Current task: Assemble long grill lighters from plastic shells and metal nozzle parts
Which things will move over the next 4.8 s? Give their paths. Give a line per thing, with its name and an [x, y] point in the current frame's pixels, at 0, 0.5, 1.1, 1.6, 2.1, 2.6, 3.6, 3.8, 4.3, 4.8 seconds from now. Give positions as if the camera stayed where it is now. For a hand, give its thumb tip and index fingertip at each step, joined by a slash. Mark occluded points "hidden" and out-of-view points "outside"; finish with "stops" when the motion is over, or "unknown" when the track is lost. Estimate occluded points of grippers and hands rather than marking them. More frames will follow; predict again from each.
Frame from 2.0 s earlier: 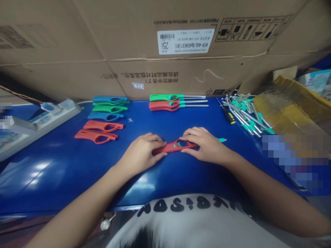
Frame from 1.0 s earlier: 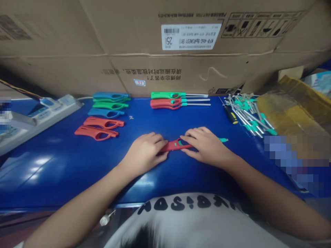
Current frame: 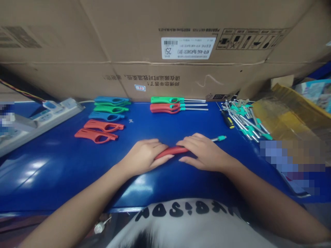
red grill lighter: [180, 149] [182, 147] [176, 137] [179, 141] [180, 149] [182, 147] [185, 146] [176, 148] [178, 150] [182, 148]
black and yellow screwdriver: [227, 119] [227, 119] [227, 119] [227, 119] [227, 119] [227, 119] [207, 110] [164, 126] [151, 124] [158, 119]
left hand: [171, 157]/[169, 151] [169, 156]/[164, 153] [159, 146]/[163, 138] [163, 150]/[167, 144] [168, 158]/[161, 162] [170, 155]/[172, 144] [161, 152]/[165, 147] [162, 154]/[165, 149] [163, 157]/[167, 149] [167, 157]/[170, 148]
right hand: [179, 156]/[178, 149] [184, 149]/[183, 148] [199, 136]/[197, 121] [191, 141]/[190, 140] [188, 150]/[188, 150] [189, 146]/[190, 145] [206, 112]/[201, 107] [163, 128]/[158, 126] [150, 125]/[146, 124] [163, 118]/[159, 118]

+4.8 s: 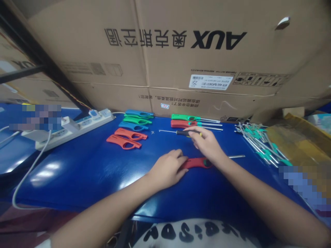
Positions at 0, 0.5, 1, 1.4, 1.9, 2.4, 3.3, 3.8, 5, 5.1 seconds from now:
red grill lighter: [202, 163] [210, 161] stops
black and yellow screwdriver: [182, 133] [214, 139] [214, 141] [212, 143] [214, 142] [213, 143] [216, 144] [215, 144] [222, 144] [220, 145]
small silver screw: [159, 131] [186, 138] [188, 144] [186, 146] [185, 145] [183, 146] [187, 148] [191, 151] [198, 162] [198, 164]
left hand: [187, 169]/[189, 161] [190, 151]/[193, 147] [186, 144]/[188, 144] [188, 147]/[187, 145] [184, 145]/[185, 143] [181, 143]/[186, 144] [190, 149]/[191, 151] [194, 154]/[192, 153] [196, 166]/[196, 167] [197, 168]/[196, 168]
right hand: [188, 132]/[184, 132] [226, 136]/[217, 137] [225, 138]/[217, 139] [223, 140]/[215, 140] [225, 139]/[217, 140] [223, 140]/[216, 140] [227, 140]/[221, 141] [224, 139]/[217, 141] [215, 143]/[216, 132] [213, 148]/[210, 132]

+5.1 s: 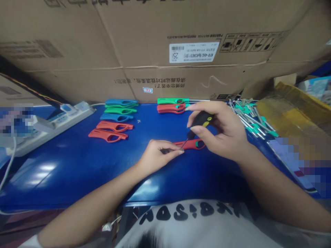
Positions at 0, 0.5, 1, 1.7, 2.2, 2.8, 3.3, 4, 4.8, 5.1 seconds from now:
red grill lighter: [196, 144] [192, 145] [190, 145] [194, 143] [188, 144] [189, 145] [188, 147] [188, 148] [191, 145] [188, 146]
black and yellow screwdriver: [196, 126] [192, 128] [190, 126] [183, 132] [182, 132] [183, 130] [189, 135] [188, 135] [184, 131] [185, 133]
left hand: [183, 152]/[183, 152] [183, 152]/[184, 151] [183, 155]/[180, 138] [177, 152]/[179, 146] [181, 154]/[179, 148] [182, 155]/[179, 149] [182, 155]/[181, 150] [181, 154]/[182, 149] [181, 155]/[181, 151] [181, 154]/[181, 152]
right hand: [192, 130]/[187, 112] [187, 137]/[187, 110] [185, 134]/[188, 109] [181, 140]/[176, 119] [185, 139]/[172, 119] [187, 132]/[175, 116] [180, 141]/[175, 125] [180, 141]/[176, 123] [190, 130]/[176, 120] [185, 134]/[176, 124]

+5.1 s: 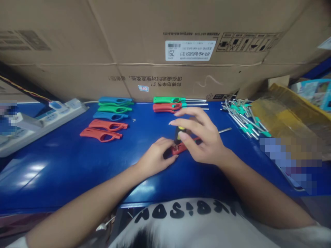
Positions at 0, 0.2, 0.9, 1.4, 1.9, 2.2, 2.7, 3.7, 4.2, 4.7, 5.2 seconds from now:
left hand: [177, 154]/[177, 152] [177, 154]/[178, 152] [177, 154]/[180, 149] [178, 154]/[180, 150] [177, 154]/[180, 150] [177, 154]/[179, 151] [178, 153]/[180, 151] [177, 154]/[180, 146] [178, 154]/[180, 150] stops
right hand: [180, 135]/[170, 125] [176, 142]/[170, 129] [179, 140]/[171, 127] [181, 139]/[170, 123] [181, 137]/[167, 123] [185, 133]/[167, 122] [179, 142]/[172, 132] [185, 132]/[172, 118] [174, 142]/[172, 128] [186, 136]/[172, 127] [182, 137]/[168, 130]

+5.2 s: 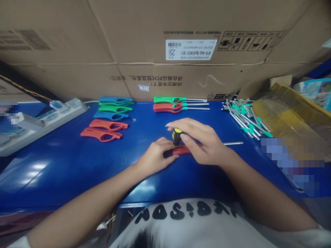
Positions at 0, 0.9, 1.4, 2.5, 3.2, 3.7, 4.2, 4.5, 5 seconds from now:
red grill lighter: [186, 150] [198, 147] [185, 144] [179, 115] stops
black and yellow screwdriver: [177, 136] [177, 147] [246, 105] [221, 119] [219, 119] [220, 119] [221, 118] stops
blue plastic shell half: [115, 99] [115, 99] [115, 99] [115, 99] [115, 99] [115, 99] [117, 101] [118, 100] [136, 106]
blue plastic shell half: [116, 103] [116, 103] [116, 103] [116, 103] [116, 103] [116, 103] [119, 104] [120, 103] [138, 109]
left hand: [179, 155]/[180, 152] [178, 154]/[179, 153] [164, 147]/[168, 139] [163, 119]/[164, 116] [162, 119]/[161, 117] [161, 118]/[160, 117] [123, 105]/[122, 102] [118, 104]/[119, 101] [138, 111]/[136, 111]
right hand: [182, 138]/[167, 130] [178, 145]/[165, 135] [234, 106]/[237, 99] [218, 123]/[213, 119] [217, 122]/[212, 118] [216, 122]/[211, 118] [216, 119]/[211, 113] [211, 122]/[204, 116] [208, 125]/[201, 119]

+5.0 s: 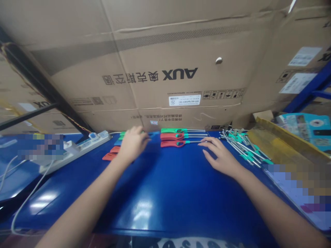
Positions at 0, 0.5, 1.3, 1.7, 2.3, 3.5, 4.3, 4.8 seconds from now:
blue plastic shell half: [148, 136] [179, 170] [182, 158] stops
blue plastic shell half: [149, 138] [180, 173] [184, 163] [185, 175] [183, 172] stops
metal nozzle part with green collar: hidden hidden hidden hidden hidden [245, 140] [187, 157] [189, 160]
left hand: [149, 139]/[148, 140] [182, 180]/[185, 169] [174, 166]/[177, 154] [174, 164]/[176, 156] [175, 170]/[180, 167] [176, 175]/[176, 167] [176, 166]/[177, 148] [172, 164]/[179, 151]
right hand: [205, 151]/[198, 146] [188, 177]/[190, 177] [198, 155]/[197, 157] [196, 170]/[208, 174] [194, 169]/[192, 167] [245, 143]/[245, 141] [201, 162]/[187, 156] [197, 165]/[188, 154]

